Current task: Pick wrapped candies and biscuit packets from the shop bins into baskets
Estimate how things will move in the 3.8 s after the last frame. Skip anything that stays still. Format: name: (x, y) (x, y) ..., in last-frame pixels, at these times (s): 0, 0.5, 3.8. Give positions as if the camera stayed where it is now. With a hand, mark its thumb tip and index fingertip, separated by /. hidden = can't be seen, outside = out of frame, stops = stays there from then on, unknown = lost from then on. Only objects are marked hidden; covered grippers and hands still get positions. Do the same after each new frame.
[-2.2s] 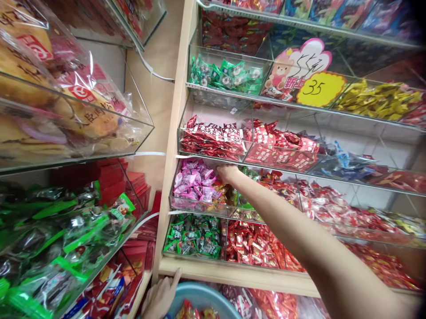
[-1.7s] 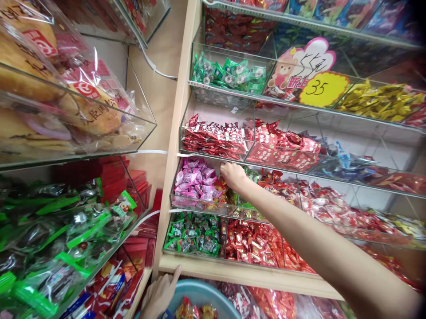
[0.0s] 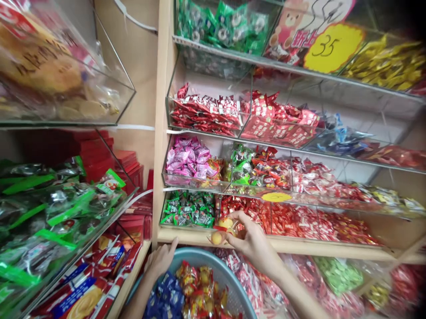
blue plastic basket: (188, 289) (189, 312) hidden
handful of yellow wrapped candies: (222, 230) (222, 271) hidden
right hand: (229, 233)/(228, 224) (226, 279)/(223, 269) unknown

